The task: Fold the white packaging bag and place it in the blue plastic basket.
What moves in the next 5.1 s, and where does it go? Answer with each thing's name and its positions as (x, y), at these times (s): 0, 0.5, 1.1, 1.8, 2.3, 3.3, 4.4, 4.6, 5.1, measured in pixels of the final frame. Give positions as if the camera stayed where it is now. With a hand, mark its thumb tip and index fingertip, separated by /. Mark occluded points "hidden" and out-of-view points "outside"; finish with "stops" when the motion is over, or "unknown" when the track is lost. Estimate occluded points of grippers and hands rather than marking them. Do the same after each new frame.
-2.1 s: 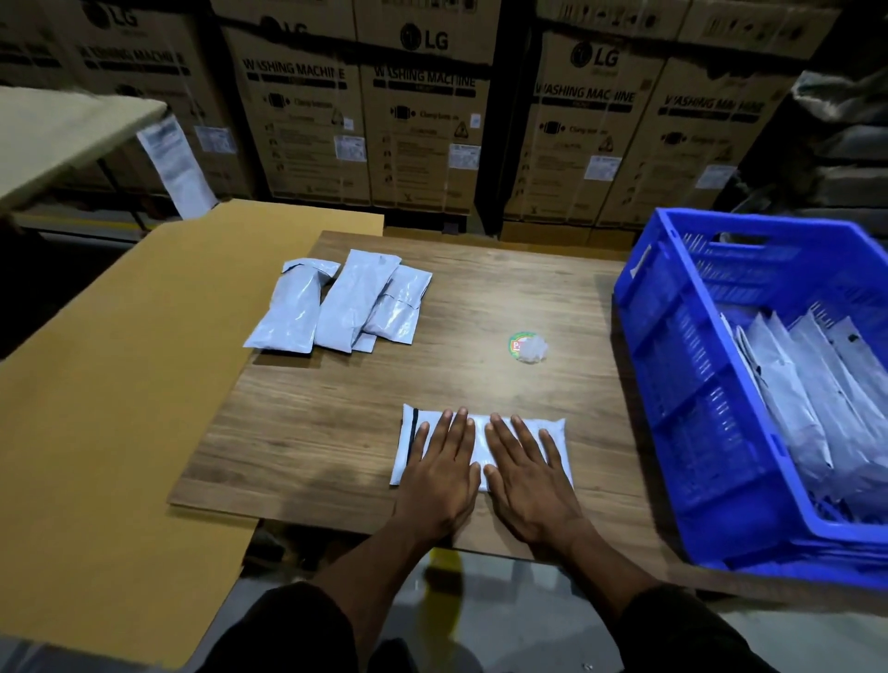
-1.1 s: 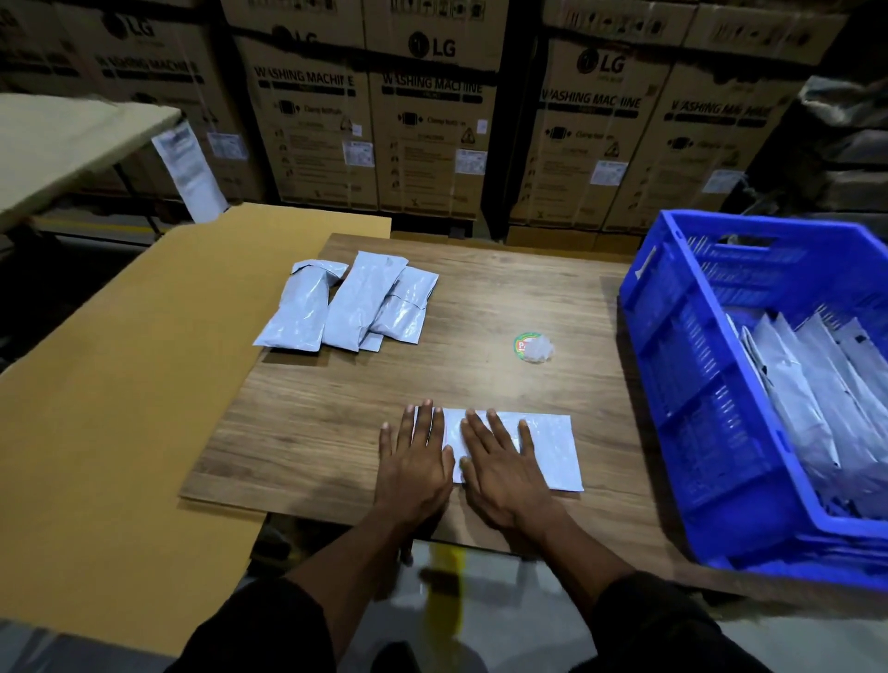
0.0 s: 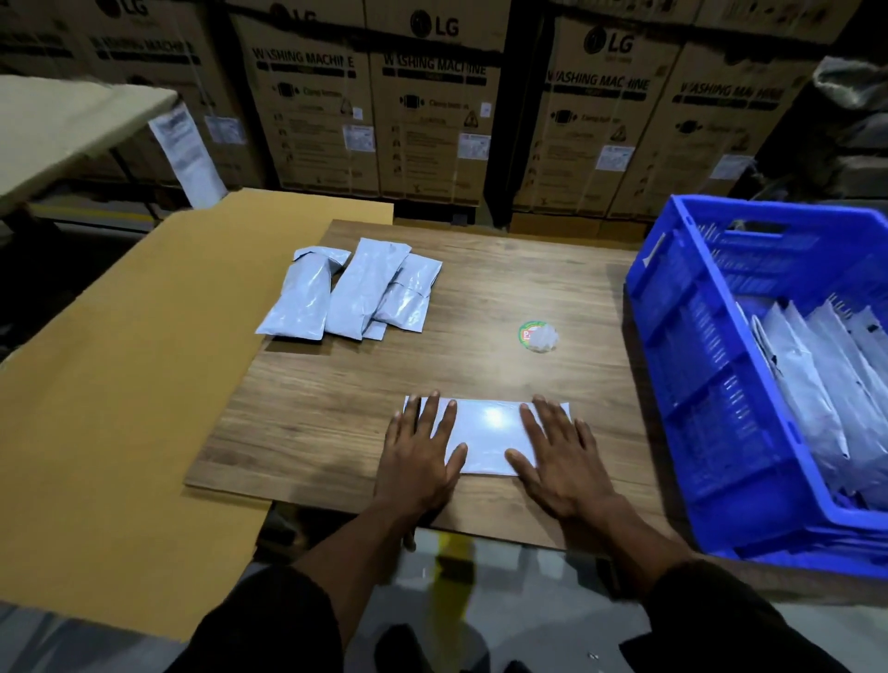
long white bag with black stripe: (487, 437) (487, 426) (481, 401) (474, 431) (477, 431) (475, 431) (476, 403) (483, 405) (546, 357)
left hand: (459, 447)/(449, 408) (465, 468)/(451, 406) (430, 398)/(420, 349) (464, 430)/(459, 421) (469, 423)/(466, 401) (463, 414)/(451, 401) (410, 443)/(442, 413) (420, 416)/(455, 399) (446, 437)/(440, 411)
right hand: (513, 450)/(525, 404) (516, 460)/(520, 457) (511, 431)/(501, 431) (501, 462)/(483, 423) (468, 458)/(469, 408) (470, 446)/(473, 413) (505, 459)/(486, 438) (503, 466)/(501, 465) (563, 395)/(544, 374)

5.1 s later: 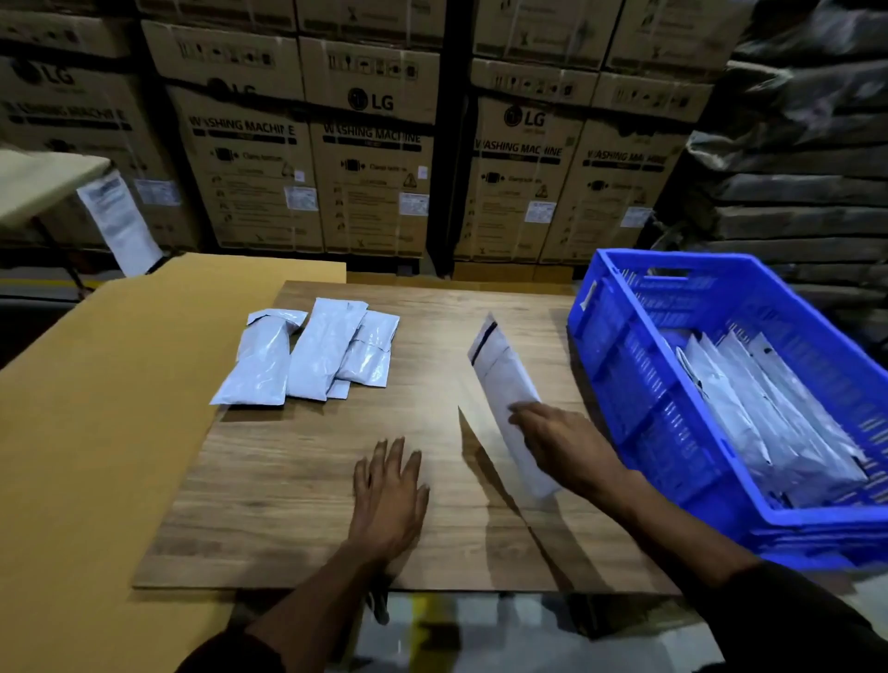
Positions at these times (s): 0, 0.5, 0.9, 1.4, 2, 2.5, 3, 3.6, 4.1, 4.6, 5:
long white bag with black stripe: (511, 402) (730, 299) outside (884, 352) (828, 367) hidden hidden hidden hidden hidden hidden
flat white packaging bag: (325, 347) (325, 347) (325, 347) (325, 347) (325, 347) (325, 347) (325, 347) (333, 349) (456, 476) (468, 493) (466, 495)
left hand: (421, 493)/(411, 466) (657, 351)/(651, 326) (816, 407)/(800, 372) (832, 419)/(804, 402) (803, 418)/(787, 404) (650, 308)/(628, 313) (359, 394)/(335, 365) (320, 410)/(314, 375) (423, 530)/(443, 492) (452, 478)/(443, 477) (448, 496)/(441, 462)
right hand: (530, 437)/(510, 418) (754, 325)/(734, 305) outside outside/(874, 367) (849, 389)/(829, 386) (692, 311)/(680, 307) (450, 379)/(448, 370) (437, 406)/(431, 396) (468, 498)/(465, 470) (471, 519)/(463, 485) (470, 506)/(462, 474)

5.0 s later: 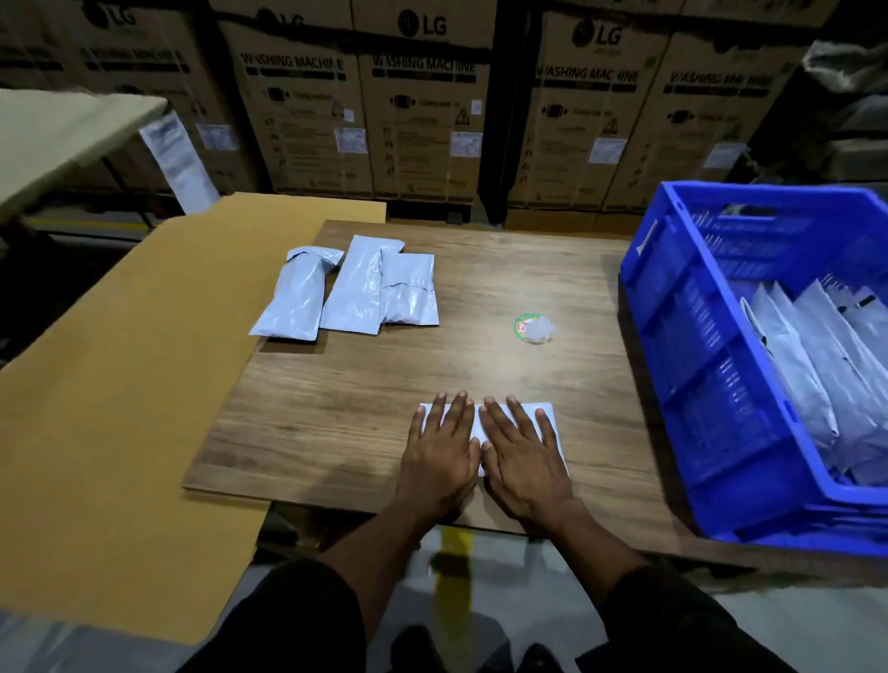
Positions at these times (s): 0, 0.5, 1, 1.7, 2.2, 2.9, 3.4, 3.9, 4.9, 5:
left hand: (471, 438)/(466, 405) (471, 444)/(465, 412) (471, 447)/(455, 408) (462, 455)/(457, 419) (463, 460)/(457, 427) (463, 461)/(454, 425) (464, 461)/(453, 423) (506, 422)/(487, 404) (476, 443)/(465, 410) (482, 454)/(461, 399)
right hand: (491, 449)/(487, 418) (490, 452)/(490, 420) (519, 439)/(531, 403) (481, 461)/(479, 426) (481, 460)/(477, 422) (486, 454)/(491, 419) (508, 444)/(519, 402) (498, 462)/(498, 422) (508, 481)/(513, 454) (509, 472)/(514, 459)

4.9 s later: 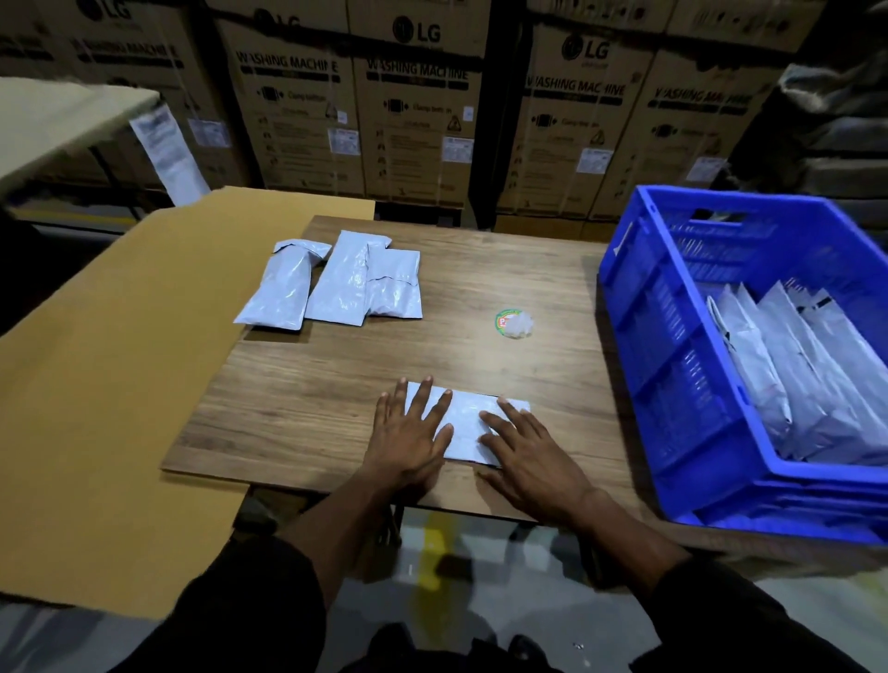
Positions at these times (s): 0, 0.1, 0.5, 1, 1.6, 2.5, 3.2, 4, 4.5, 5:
flat white packaging bag: (466, 423) (466, 422) (449, 404) (459, 403) (459, 414) (464, 417) (459, 408) (488, 368) (660, 254) outside
left hand: (453, 430)/(444, 400) (458, 440)/(441, 389) (404, 428)/(429, 412) (432, 409)/(430, 366) (438, 419)/(439, 407) (440, 426)/(439, 393) (449, 429)/(425, 383) (436, 383)/(417, 339) (570, 331)/(562, 307) outside/(869, 322)
right hand: (483, 467)/(489, 442) (485, 458)/(489, 446) (469, 475)/(456, 466) (506, 398)/(480, 396) (470, 436)/(457, 398) (478, 434)/(491, 391) (479, 441)/(482, 436) (506, 390)/(490, 385) (680, 285)/(674, 257) outside

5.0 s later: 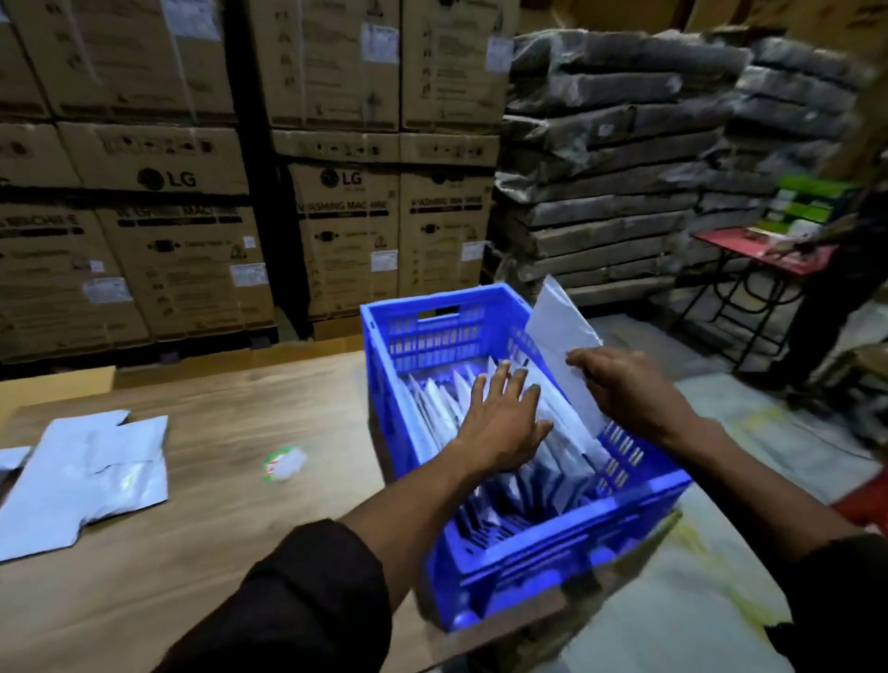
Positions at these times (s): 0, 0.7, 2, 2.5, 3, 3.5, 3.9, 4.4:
small creased white packaging bag: (128, 466) (128, 466) (128, 466) (128, 466) (147, 463) (209, 566) (225, 567) (220, 565)
left hand: (546, 419)/(531, 386) (580, 419)/(560, 403) (339, 399)/(330, 400) (145, 517)/(117, 493) (161, 498)/(149, 473) (167, 564)/(174, 565) (171, 579)/(182, 579) (178, 584)/(183, 560)
right hand: (594, 379)/(572, 361) (599, 417)/(586, 391) (362, 378)/(359, 367) (197, 526)/(206, 502) (217, 537)/(221, 511) (218, 553)/(239, 540) (227, 592)/(243, 566) (195, 586)/(211, 550)

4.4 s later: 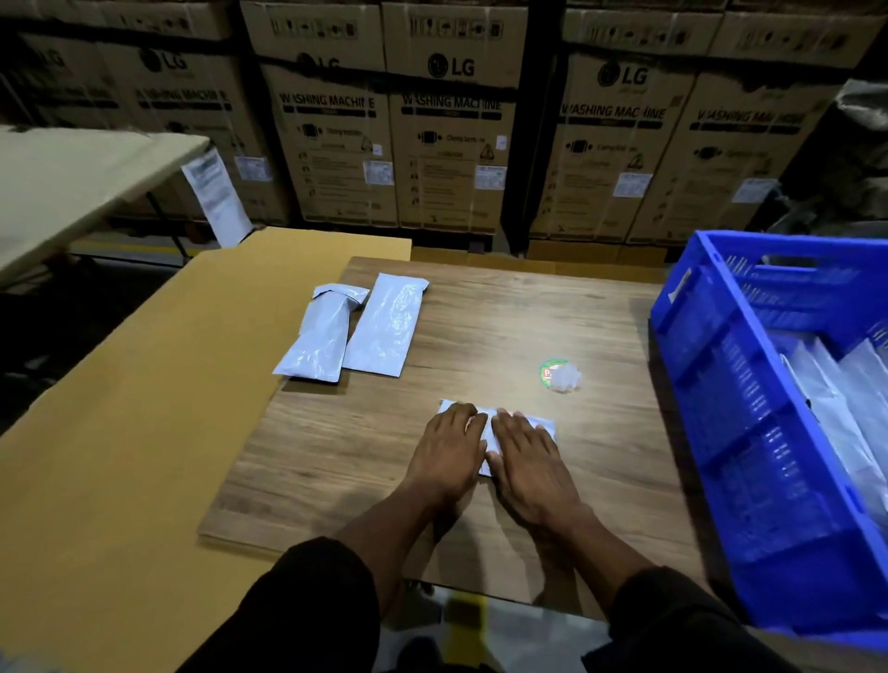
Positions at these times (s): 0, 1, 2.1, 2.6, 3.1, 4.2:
left hand: (479, 444)/(478, 425) (477, 464)/(466, 431) (481, 449)/(472, 423) (478, 447)/(468, 407) (478, 455)/(477, 421) (472, 458)/(474, 420)
right hand: (496, 453)/(500, 427) (495, 466)/(495, 424) (485, 470)/(492, 428) (526, 467)/(541, 426) (501, 464)/(499, 428) (486, 462)/(487, 416)

